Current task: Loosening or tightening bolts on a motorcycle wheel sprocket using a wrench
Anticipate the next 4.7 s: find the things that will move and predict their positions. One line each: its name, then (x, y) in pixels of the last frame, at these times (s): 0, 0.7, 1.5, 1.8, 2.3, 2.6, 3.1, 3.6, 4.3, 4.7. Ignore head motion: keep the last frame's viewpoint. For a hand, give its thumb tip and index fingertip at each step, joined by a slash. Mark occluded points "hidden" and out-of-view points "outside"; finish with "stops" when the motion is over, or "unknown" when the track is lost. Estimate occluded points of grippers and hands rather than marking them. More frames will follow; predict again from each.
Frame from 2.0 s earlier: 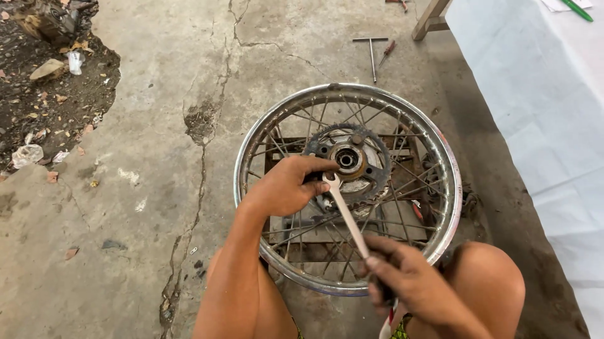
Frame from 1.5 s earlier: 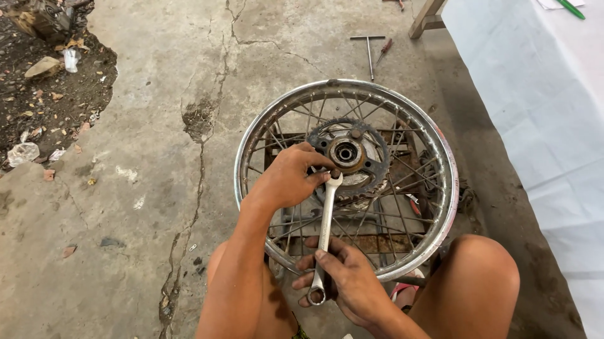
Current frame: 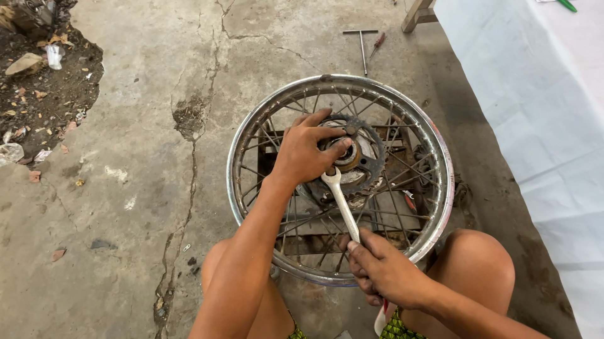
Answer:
silver combination wrench: (353, 230) (358, 228) (360, 230) (358, 231) (358, 225) (359, 224) (394, 194) (409, 193) (359, 236) (324, 235)
left hand: (347, 144)/(342, 134) (337, 140)/(338, 130) (320, 230)/(288, 194) (348, 156)/(349, 135) (392, 154)/(367, 125) (392, 160)/(366, 126) (391, 156)/(370, 126) (349, 148)/(345, 141) (321, 195)/(337, 168) (323, 182)/(335, 168)
right hand: (352, 245)/(341, 248) (359, 247)/(350, 247) (356, 256)/(347, 238) (355, 263)/(362, 217) (360, 256)/(369, 216) (365, 262)/(368, 216) (402, 203)/(384, 181) (420, 210)/(412, 192) (361, 258)/(365, 214) (326, 254)/(330, 224)

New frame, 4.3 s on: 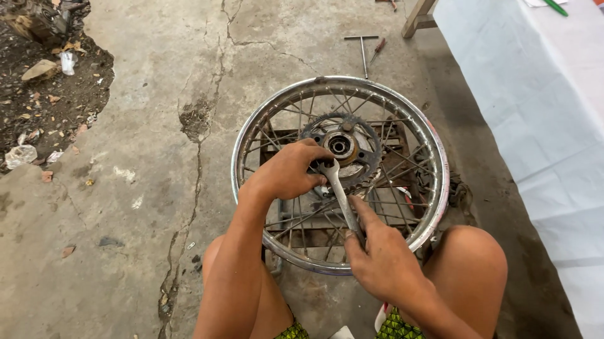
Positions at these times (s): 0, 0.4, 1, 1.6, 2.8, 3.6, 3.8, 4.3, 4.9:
silver combination wrench: (351, 220) (319, 222) (329, 224) (364, 213) (387, 207) (364, 215) (378, 206) (369, 226) (333, 229)
left hand: (316, 183)/(332, 158) (318, 172)/(330, 159) (337, 166)/(333, 159) (322, 172)/(325, 161) (324, 167)/(330, 159) (320, 171)/(327, 164) stops
right hand: (353, 241)/(358, 200) (321, 239)/(325, 212) (323, 230)/(313, 219) (354, 213)/(344, 184) (371, 201)/(357, 175) (350, 216)/(342, 184) (356, 200)/(348, 181) (353, 208)/(355, 196) (331, 204)/(335, 200)

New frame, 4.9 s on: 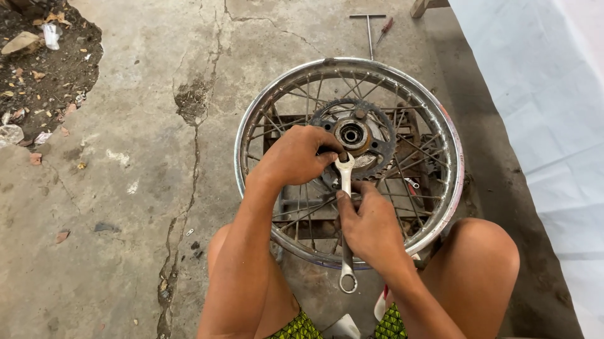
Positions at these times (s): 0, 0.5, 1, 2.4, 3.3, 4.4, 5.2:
silver combination wrench: (346, 220) (337, 220) (407, 195) (373, 217) (349, 215) (399, 189) (331, 211)
left hand: (334, 156)/(343, 150) (338, 160)/(341, 153) (337, 155)/(342, 152) (337, 148)/(344, 143) (343, 149)/(346, 147) (347, 136)/(339, 140) (346, 151)/(344, 148)
right hand: (345, 195)/(349, 190) (339, 202)/(357, 175) (389, 192)/(369, 162) (365, 206)/(363, 202) (347, 187)/(334, 204) (381, 169)/(394, 197) (335, 190)/(325, 202)

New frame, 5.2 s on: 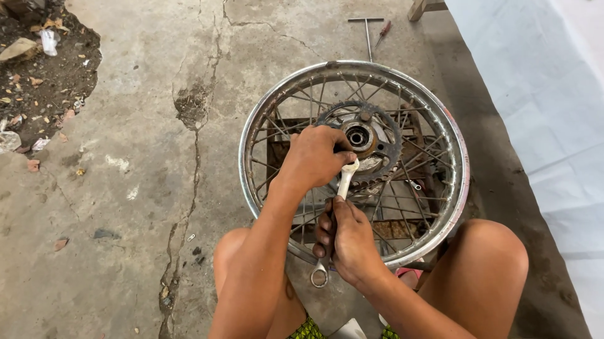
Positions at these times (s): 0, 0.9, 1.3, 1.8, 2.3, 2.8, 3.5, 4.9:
silver combination wrench: (335, 218) (351, 224) (365, 223) (391, 213) (402, 202) (402, 200) (370, 220) (413, 176)
left hand: (350, 157)/(347, 154) (350, 157)/(347, 156) (347, 160)/(353, 148) (348, 160)/(350, 151) (347, 158)/(346, 153) (344, 151)/(350, 142) (336, 167)/(350, 145) (342, 168)/(345, 155)
right hand: (339, 197)/(329, 209) (345, 232)/(335, 224) (369, 225)/(360, 214) (388, 226)/(387, 200) (420, 226)/(404, 194) (415, 222)/(406, 202) (372, 249)/(375, 210) (425, 189)/(424, 171)

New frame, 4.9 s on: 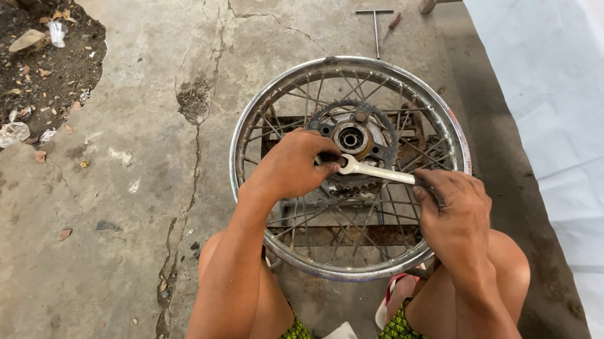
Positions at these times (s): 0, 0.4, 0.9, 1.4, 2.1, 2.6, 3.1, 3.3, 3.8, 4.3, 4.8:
silver combination wrench: (408, 178) (406, 176) (403, 188) (344, 226) (339, 236) (336, 233) (331, 233) (357, 232) (390, 206) (370, 228) (378, 220)
rusty hex sprocket bolt: (343, 162) (339, 163) hidden hidden (342, 168) stops
left hand: (333, 168)/(337, 155) (332, 157)/(339, 148) (334, 163)/(339, 152) (330, 168)/(334, 153) (335, 170)/(349, 162) (341, 160)/(338, 129) (345, 166)/(341, 125) stops
right hand: (420, 192)/(419, 173) (414, 182)/(417, 167) (417, 203)/(419, 184) (347, 253)/(342, 253) (340, 224)/(330, 226) (339, 216)/(330, 221) (332, 215)/(320, 222) (352, 217)/(343, 227) (381, 194)/(378, 214) (365, 209)/(356, 225) (369, 204)/(365, 226)

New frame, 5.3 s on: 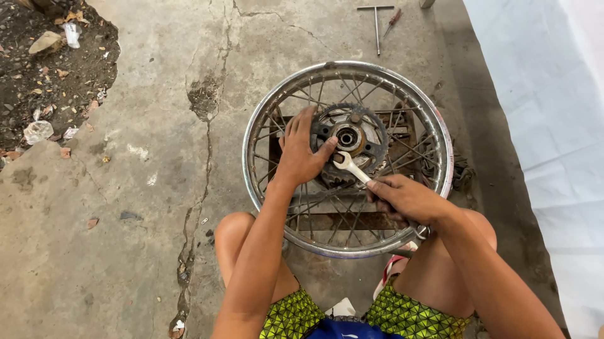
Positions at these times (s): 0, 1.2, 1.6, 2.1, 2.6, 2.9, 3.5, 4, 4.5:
silver combination wrench: (381, 193) (326, 210) (339, 213) (353, 210) (365, 206) (372, 202) (382, 193) (377, 206) (352, 214)
right hand: (372, 183)/(374, 200) (327, 198)/(319, 200) (336, 200)/(329, 202) (347, 200)/(339, 205) (358, 198)/(351, 204) (365, 194)/(357, 200) (368, 187)/(374, 199) (370, 195)/(366, 206) (347, 200)/(337, 209)

